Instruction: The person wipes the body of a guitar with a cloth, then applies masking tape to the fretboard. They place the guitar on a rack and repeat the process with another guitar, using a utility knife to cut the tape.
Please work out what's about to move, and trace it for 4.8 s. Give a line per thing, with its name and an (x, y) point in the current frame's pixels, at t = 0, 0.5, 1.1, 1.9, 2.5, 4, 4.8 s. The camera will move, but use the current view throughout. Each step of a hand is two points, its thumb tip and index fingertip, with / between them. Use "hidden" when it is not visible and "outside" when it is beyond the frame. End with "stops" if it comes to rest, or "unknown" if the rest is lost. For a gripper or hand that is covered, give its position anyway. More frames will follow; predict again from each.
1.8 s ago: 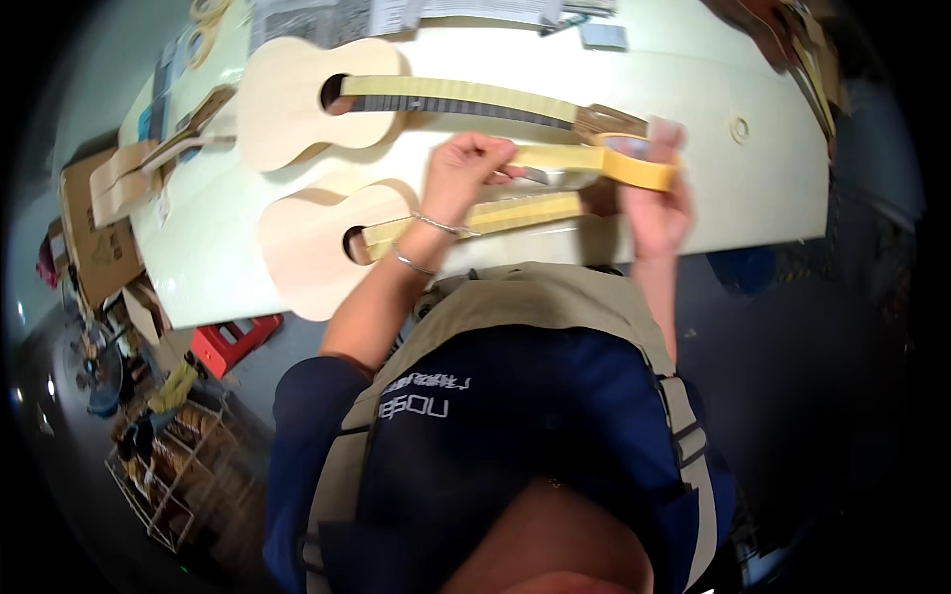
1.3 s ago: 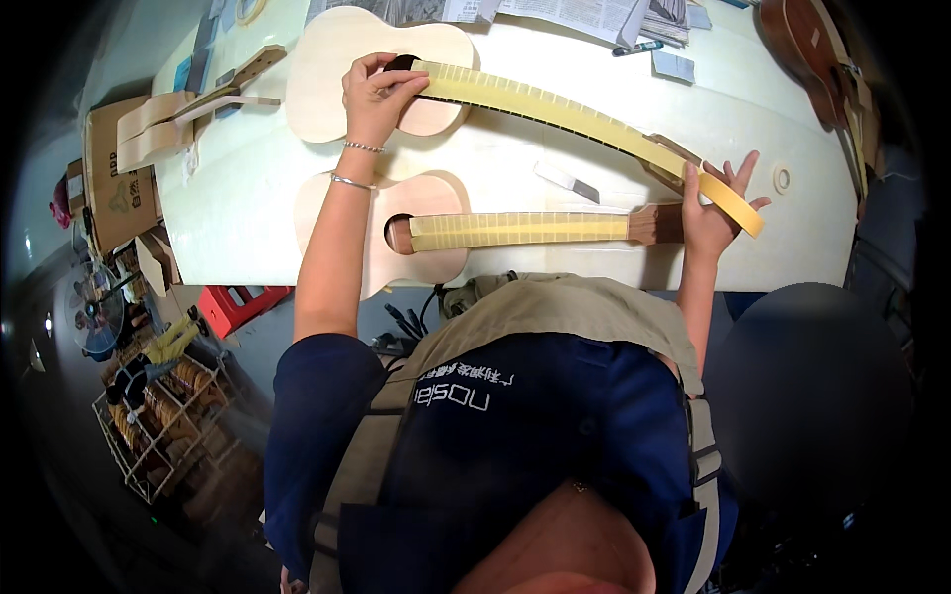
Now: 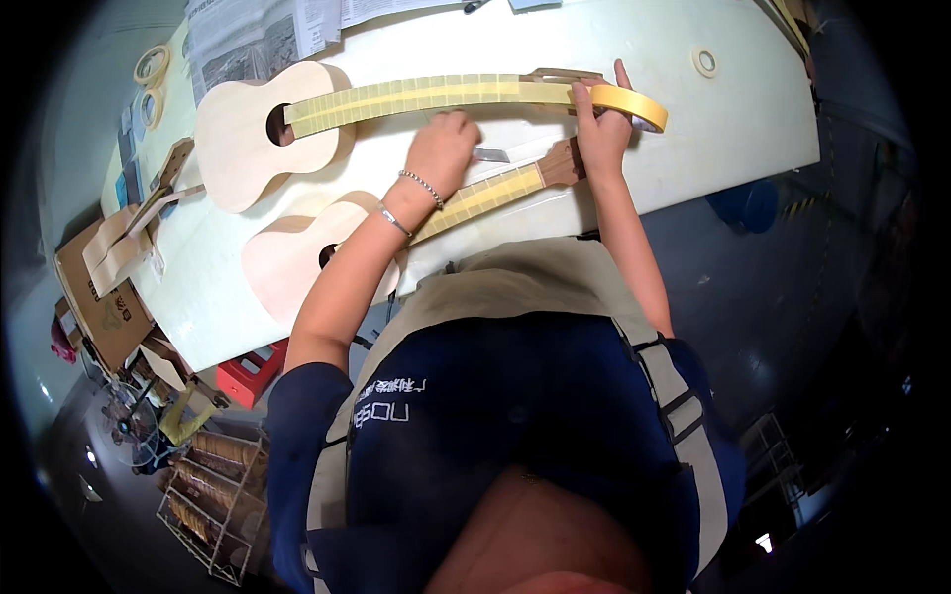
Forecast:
yellow masking tape roll: (629, 107) (624, 111) (620, 33) (625, 43) stops
utility blade with white handle: (484, 154) (507, 105) hidden hidden hidden (484, 154) (484, 154)
pale ukulele with slotted headstock: (330, 113) (330, 113) (330, 113) (335, 113) (307, 117) (335, 109) (329, 109)
small blue-grey wiping pad: (535, 4) (535, 4) (535, 4) (525, 7) (309, 136) (416, 41) (374, 180)
left hand: (478, 148)/(474, 139) (512, 113)/(498, 71) (488, 149)/(496, 107) (284, 130)/(249, 111) (294, 125)/(259, 107) (312, 112)/(322, 120) (268, 170)/(272, 163)
right hand: (573, 90)/(591, 77) (573, 89)/(581, 83) (605, 55)/(607, 38) (520, 25)/(516, 3) (317, 137)/(311, 126) (423, 46)/(416, 38) (393, 132)/(373, 125)

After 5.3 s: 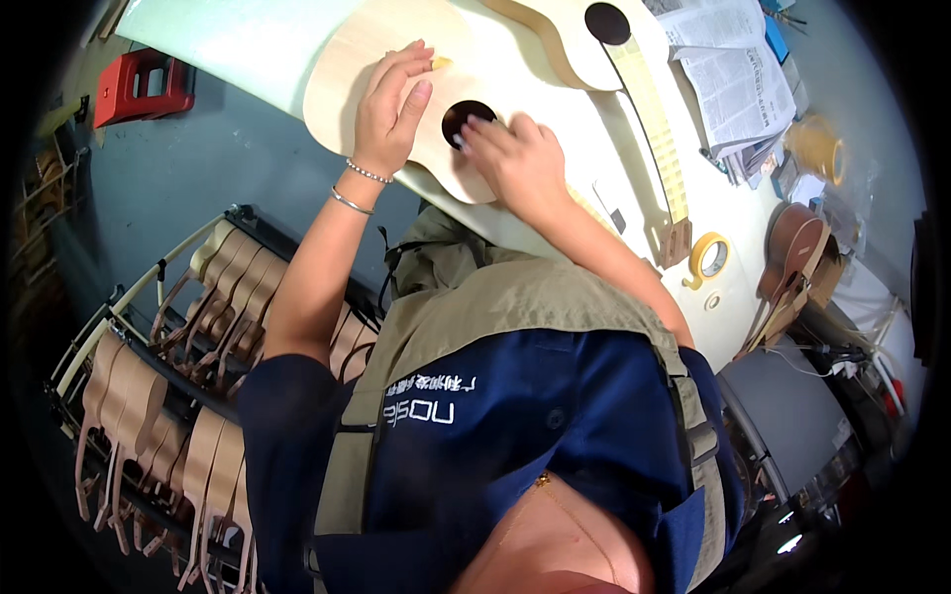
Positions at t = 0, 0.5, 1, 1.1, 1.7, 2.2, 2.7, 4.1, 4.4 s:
pale ukulele with slotted headstock: (632, 71) (632, 71) (632, 71) (632, 71) (632, 71) (632, 71) (632, 71) (596, 67) (599, 68)
pale ukulele with solid headstock: (483, 148) (514, 154) (513, 154) (513, 154) (516, 157) (516, 157) (503, 165) (514, 165) (514, 165)
small blue-grey wiping pad: (462, 141) (588, 158) (574, 177) (576, 178) (736, 166) (732, 179) stops
newspaper sheet: (721, 67) (721, 67) (721, 67) (721, 67) (721, 67) (721, 67) (713, 38) (607, 24) (613, 34)
left hand: (429, 82)/(433, 68) (477, 110)/(469, 109) (476, 120)/(464, 122) (482, 131)/(465, 135) (353, 155)/(352, 156) (420, 46)/(424, 36) (673, 29)/(665, 26) (569, 16)/outside (570, 25)/outside
right hand: (474, 152)/(477, 135) (590, 173)/(584, 153) (577, 190)/(578, 173) (577, 189)/(579, 173) (735, 172)/(761, 178) (590, 214)/(593, 202) (589, 218)/(594, 210) (659, 132)/(655, 126) (657, 131)/(654, 126)

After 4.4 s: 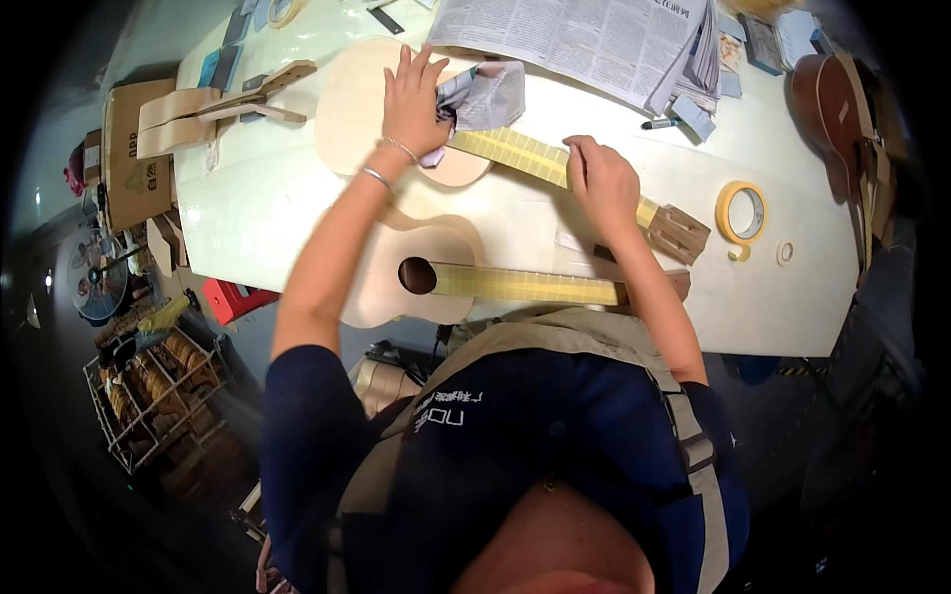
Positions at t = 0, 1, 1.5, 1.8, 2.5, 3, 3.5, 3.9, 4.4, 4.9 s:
pale ukulele with solid headstock: (465, 281) (465, 281) (465, 281) (465, 281) (465, 281) (465, 281) (471, 259) stops
newspaper sheet: (473, 104) (440, 120) stops
newspaper sheet with orange advert: (565, 34) (565, 34) (565, 34) (565, 34) outside (541, 314) (400, 303) (423, 269) (427, 261) (423, 272)
left hand: (449, 122)/(446, 63) (447, 125)/(441, 49) (440, 168)/(437, 143) (499, 75)/(506, 64) (520, 31)/(512, 28) (536, 320)/(503, 221) (404, 278)/(373, 213) (422, 241)/(426, 195) (419, 234)/(418, 198) (427, 285)/(427, 274)
right hand: (574, 152)/(572, 147) (576, 153)/(577, 151) (573, 155)/(575, 155) (574, 154)/(575, 153) (601, 149)/(623, 125) (564, 279)/(530, 261) (590, 239)/(591, 224) (572, 239)/(570, 236) (575, 237)/(575, 230) (579, 234)/(578, 228)

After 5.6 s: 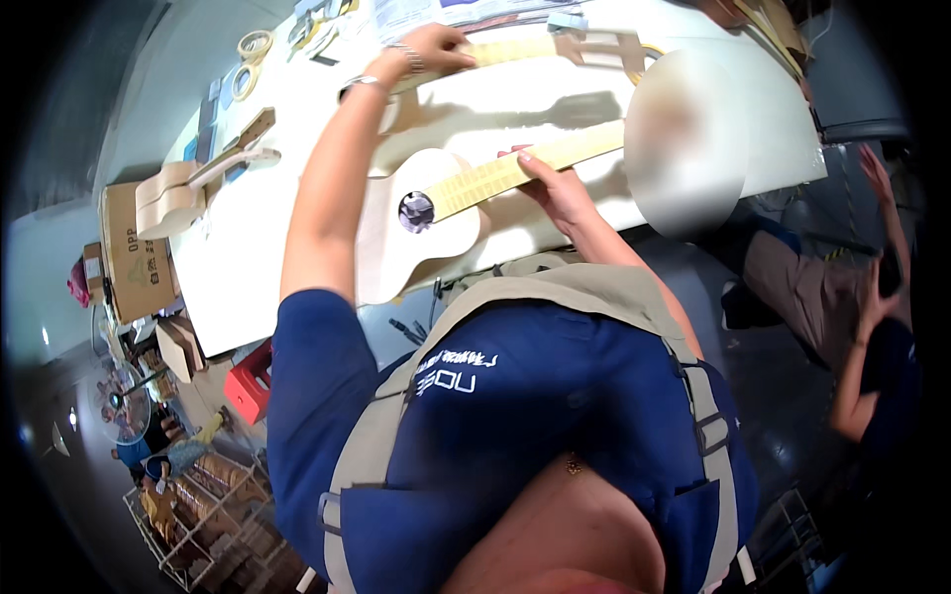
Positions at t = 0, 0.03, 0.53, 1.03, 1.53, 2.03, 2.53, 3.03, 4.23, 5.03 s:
pale ukulele with slotted headstock: (438, 64) (438, 47) (449, 87) (587, 60) (759, 325) (527, 585) (371, 583) outside outside outside
pale ukulele with solid headstock: (465, 190) (476, 185) (642, 87) (644, 128) (725, 381) outside (351, 593) outside outside outside
newspaper sheet: (426, 105) (428, 106) (481, 124) hidden hidden hidden hidden hidden hidden hidden
newspaper sheet with orange advert: (416, 211) (427, 205) (604, 112) hidden hidden hidden hidden hidden hidden hidden
left hand: (482, 63)/(471, 46) (466, 49)/(457, 33) outside outside (610, 134)/(633, 126) (647, 390)/(663, 383) (542, 507)/(553, 504) (519, 501)/(526, 497) (507, 479)/(514, 475) (507, 461)/(515, 457)
right hand: (522, 155)/(512, 148) (536, 148)/(527, 136) (690, 3)/outside (561, 11)/outside (792, 343)/(808, 340) outside outside outside (401, 592)/outside outside

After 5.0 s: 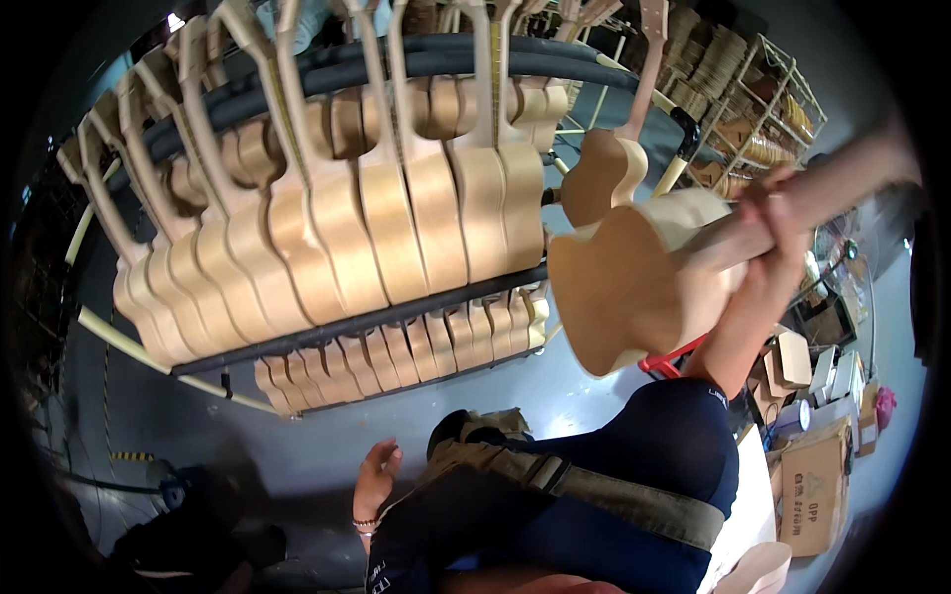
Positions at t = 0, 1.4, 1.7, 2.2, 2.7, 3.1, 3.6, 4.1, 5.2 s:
pale ukulele with black fretboard: (684, 267) outside outside (495, 593) outside outside stops
pale ukulele with brown fretboard: (713, 215) outside outside outside outside stops
left hand: (398, 453)/(392, 442) outside outside (602, 582)/(602, 580) outside outside outside outside outside
right hand: (761, 205)/(758, 168) outside outside outside outside outside outside outside outside

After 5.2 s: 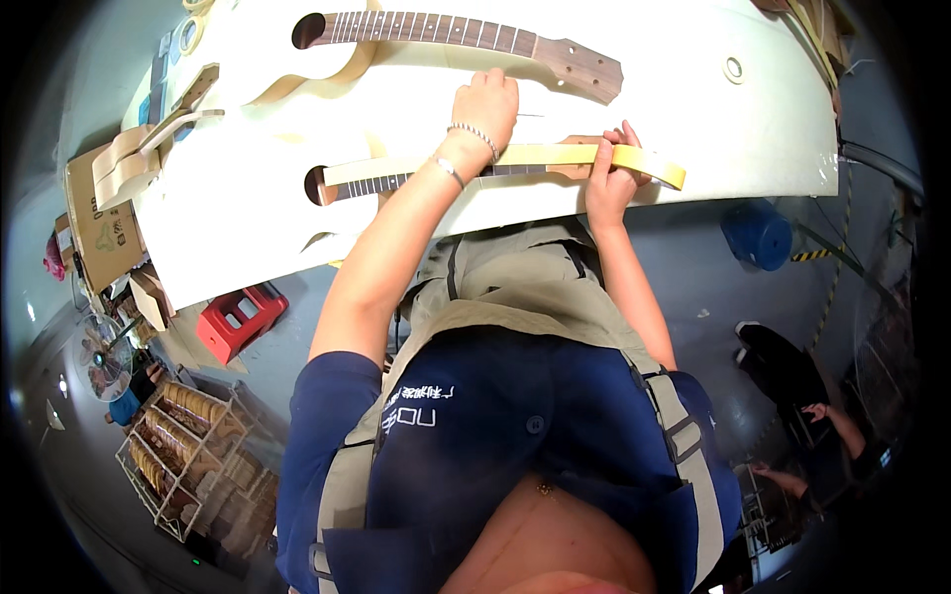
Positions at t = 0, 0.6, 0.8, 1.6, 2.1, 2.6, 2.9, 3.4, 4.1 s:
yellow masking tape roll: (648, 166) (647, 153) (647, 153) (600, 160) (638, 141) (637, 140) (638, 141) (638, 144) (595, 205)
utility blade with white handle: (525, 116) (527, 158) (529, 155) (500, 190) (500, 190) (500, 190) (500, 190) (514, 181) (525, 144)
left hand: (511, 106)/(509, 99) (538, 168)/(517, 128) (539, 165)/(522, 127) (462, 181)/(460, 183) (346, 180)/(336, 178) (372, 196)/(333, 166) (496, 198)/(455, 144) (514, 191)/(503, 173) (531, 150)/(516, 121)
right hand: (600, 143)/(623, 123) (595, 132)/(603, 115) (592, 135)/(599, 118) (651, 160)/(642, 123) (596, 131)/(649, 82) (590, 126)/(657, 87) (587, 128)/(621, 99) (583, 129)/(614, 99) (531, 196)/(531, 161)

